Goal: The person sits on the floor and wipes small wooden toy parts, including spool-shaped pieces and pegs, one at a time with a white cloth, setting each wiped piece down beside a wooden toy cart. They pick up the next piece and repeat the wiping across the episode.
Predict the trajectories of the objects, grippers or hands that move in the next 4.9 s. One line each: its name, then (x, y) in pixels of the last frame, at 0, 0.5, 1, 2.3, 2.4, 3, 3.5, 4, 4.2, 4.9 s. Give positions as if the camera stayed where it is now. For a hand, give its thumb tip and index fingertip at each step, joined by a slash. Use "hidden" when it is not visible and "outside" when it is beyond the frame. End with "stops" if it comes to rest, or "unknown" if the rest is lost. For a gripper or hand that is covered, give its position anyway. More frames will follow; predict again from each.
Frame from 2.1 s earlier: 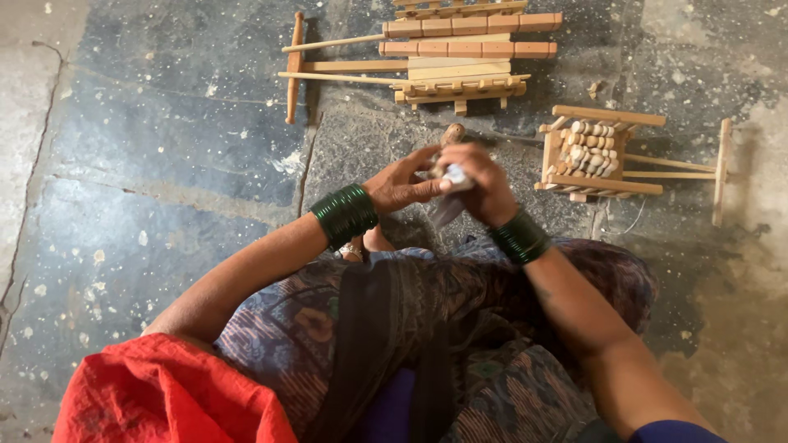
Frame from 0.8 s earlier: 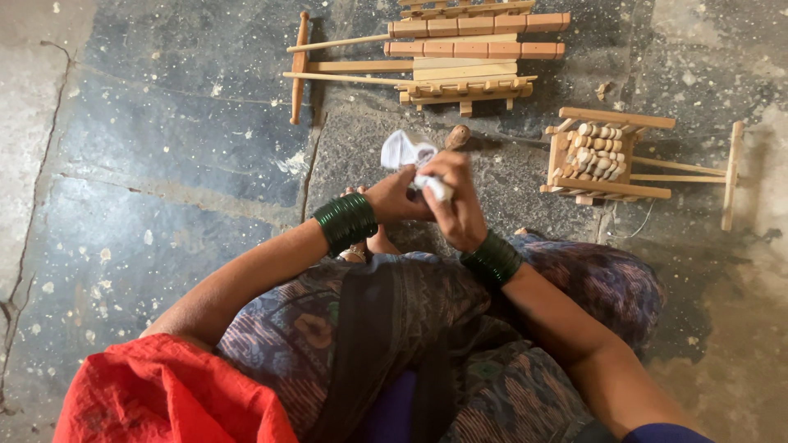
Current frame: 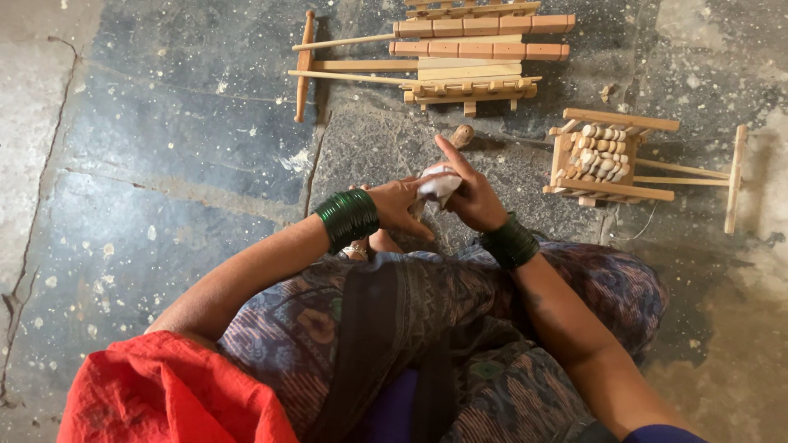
white cloth: (437, 187) (436, 173) (458, 156) (443, 176) (450, 176) (448, 189) (438, 185) (463, 165) (455, 180) (460, 178)
pale turned wooden peg: (419, 207) (416, 202) (413, 196) (423, 185) (425, 177) (431, 188) (427, 202) (431, 178) (427, 167) (426, 163)
left hand: (431, 241)/(427, 193) (423, 240)/(449, 172) (433, 231)/(436, 149) (437, 214)/(428, 148) (437, 206)/(426, 141) (440, 202)/(433, 164) (432, 218)/(435, 169) (438, 205)/(432, 153) (435, 199)/(428, 146) (436, 188)/(420, 150)
right hand: (435, 191)/(434, 144) (444, 192)/(438, 143) (458, 162)/(456, 138) (448, 180)/(440, 169) (451, 175)/(447, 164) (435, 191)/(430, 175) (436, 198)/(425, 184) (455, 169)/(455, 159) (458, 184)/(455, 173) (462, 186)/(456, 178)

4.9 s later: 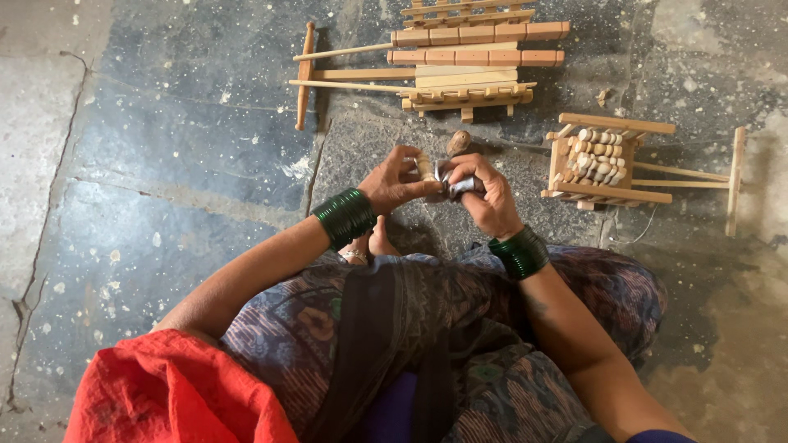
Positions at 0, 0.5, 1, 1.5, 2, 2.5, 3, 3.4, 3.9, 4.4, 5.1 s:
white cloth: (459, 183) (456, 178) (447, 198) (452, 191) (452, 184) (457, 181) (452, 201) (451, 190) (449, 194) (448, 185) (448, 202)
pale turned wooden peg: (425, 169) (432, 172) (433, 198) (428, 181) (432, 183) (429, 175) (431, 196) (430, 181) (434, 188) (432, 182) (431, 197)
left hand: (435, 193)/(420, 156) (437, 185)/(426, 160) (439, 218)/(433, 174) (437, 207)/(428, 169) (440, 208)/(431, 167) (438, 197)/(424, 159) (438, 216)/(434, 170) (438, 206)/(431, 167) (440, 206)/(433, 167) (438, 202)/(431, 164) (439, 210)/(430, 176)
right hand: (462, 191)/(455, 183) (442, 189)/(445, 170) (431, 208)/(430, 185) (453, 199)/(436, 181) (444, 187)/(437, 173) (449, 186)/(443, 165) (426, 209)/(426, 189) (435, 197)/(432, 170) (433, 193)/(431, 166) (431, 189)/(435, 160) (424, 201)/(423, 182)

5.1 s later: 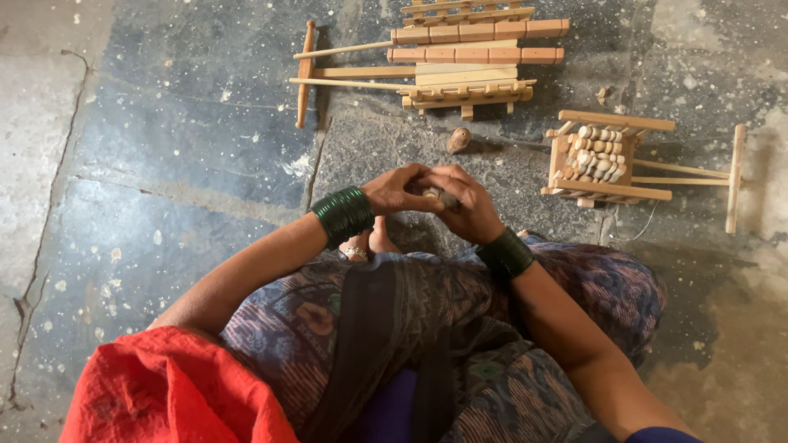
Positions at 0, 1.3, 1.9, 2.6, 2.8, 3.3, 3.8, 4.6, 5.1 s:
white cloth: (448, 199) (443, 194) (488, 181) (503, 160) (570, 137) (612, 174) (618, 164) (439, 193) (444, 180)
pale turned wooden peg: (431, 194) (428, 187) (454, 182) (485, 176) stops
beaded wooden peg: hidden hidden hidden hidden hidden hidden (614, 143) (423, 191) (427, 186)
left hand: (439, 208)/(430, 174) (435, 200)/(416, 150) (437, 199)/(433, 164) (424, 206)/(426, 178) (423, 207)/(425, 180) (430, 208)/(434, 185) (430, 206)/(434, 186) (424, 192)/(431, 185) (426, 188)/(429, 185)
right hand: (424, 199)/(423, 180) (426, 194)/(426, 177) (474, 168)/(485, 156) (497, 139)/(505, 147) (565, 111)/(573, 114) (597, 171)/(600, 146) (602, 152)/(609, 139) (430, 188)/(426, 178) (433, 168)/(429, 150)

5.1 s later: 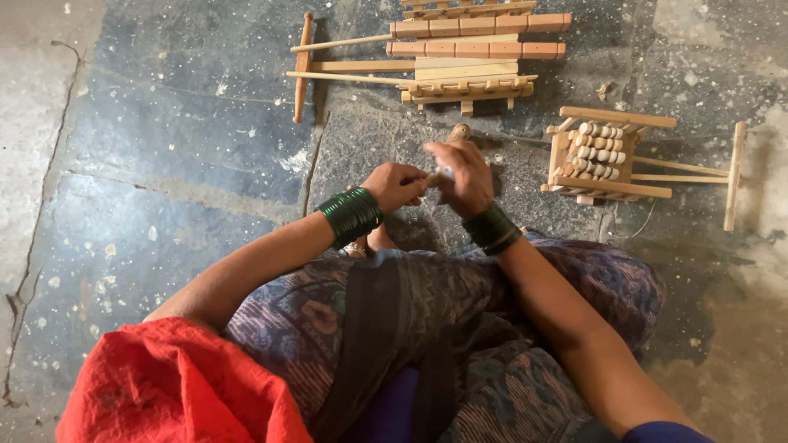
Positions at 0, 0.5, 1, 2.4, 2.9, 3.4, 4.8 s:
white cloth: (443, 176) (442, 192) (442, 185) (442, 177) (462, 170) (464, 158) (463, 159)
beaded wooden peg: (426, 182) (427, 184) (421, 176) hidden (432, 158) (440, 165) (438, 157)
left hand: (425, 184)/(428, 181) (429, 190)/(432, 180) (427, 186)/(431, 174) (425, 173)/(426, 161) (434, 158)/(424, 153) (439, 170)/(434, 159) (433, 164)/(430, 153)
right hand: (432, 164)/(429, 145) (437, 169)/(431, 155) (426, 167)/(429, 151) (434, 179)/(442, 165) (457, 168)/(460, 157) (456, 169)/(456, 160) (461, 166)/(461, 154)

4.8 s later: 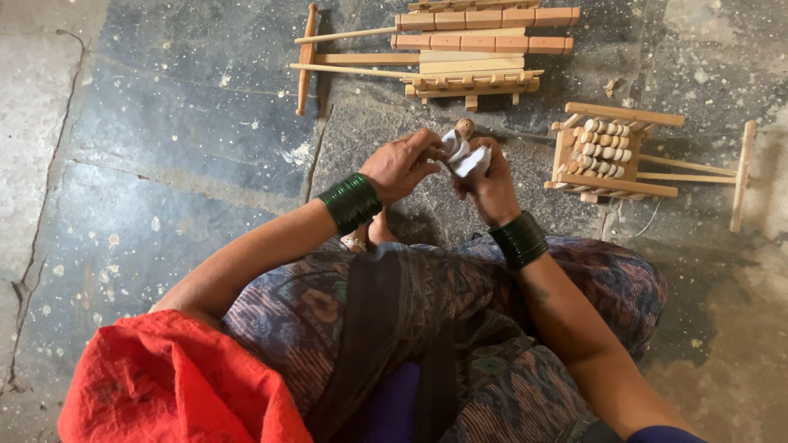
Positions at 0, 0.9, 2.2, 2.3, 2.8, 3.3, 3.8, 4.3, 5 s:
white cloth: (467, 155) (512, 130) (455, 168) (455, 166) (464, 159) (485, 160) (487, 155) (579, 107) (603, 153)
beaded wooden peg: (441, 153) (439, 125) (444, 171) (441, 166) (432, 152) (467, 159) (470, 163) stops
left hand: (436, 160)/(433, 148) (413, 127)/(424, 141) (444, 184)/(440, 163) (442, 176)/(427, 158) (422, 148)/(418, 137) (427, 166)/(435, 161) (425, 167)/(433, 160) (418, 170)/(426, 162) (424, 174)/(434, 167)
right hand: (465, 162)/(465, 150) (503, 137)/(493, 124) (442, 179)/(444, 161) (443, 177)/(444, 161) (449, 165)/(453, 155) (484, 163)/(483, 144) (483, 158)/(486, 139) (560, 104)/(576, 105) (582, 147)/(649, 104)

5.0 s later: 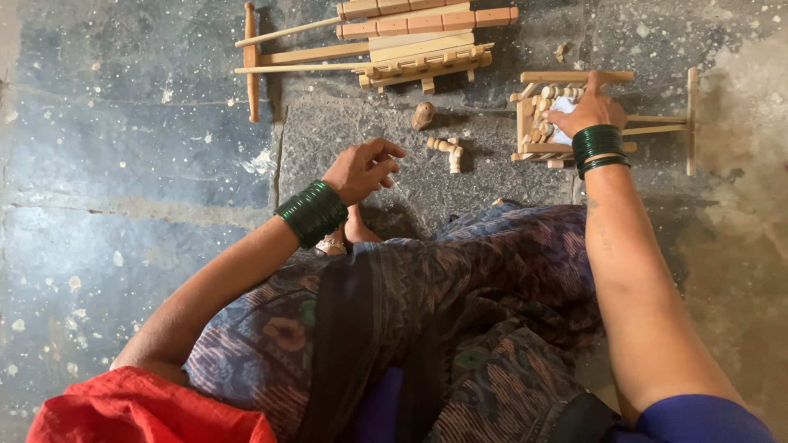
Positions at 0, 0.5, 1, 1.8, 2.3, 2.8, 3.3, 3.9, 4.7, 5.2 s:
white cloth: (561, 118) (600, 92) (668, 41) (490, 135) (455, 114) (480, 124) (523, 92) (465, 115) (437, 97) (442, 86)
tan beaded wooden peg: hidden hidden hidden hidden (435, 93) (462, 97) (462, 70) (443, 129) (429, 122) (430, 119)
left hand: (392, 164)/(400, 154) (401, 143)/(408, 132) (447, 116)/(455, 99) (464, 169)/(499, 132) (435, 128)/(462, 47) (458, 139)/(477, 40) (455, 118)/(464, 27) (445, 154)/(456, 77) (433, 107)/(436, 75) (440, 95)/(443, 61)
right hand: (541, 114)/(597, 64) (574, 88)/(619, 36) (644, 49)/outside (462, 144)/(477, 80) (434, 118)/(469, 45) (457, 131)/(493, 46) (513, 99)/(535, 60) (459, 101)/(465, 93) (484, 102)/(467, 91) (410, 225)/(408, 194)

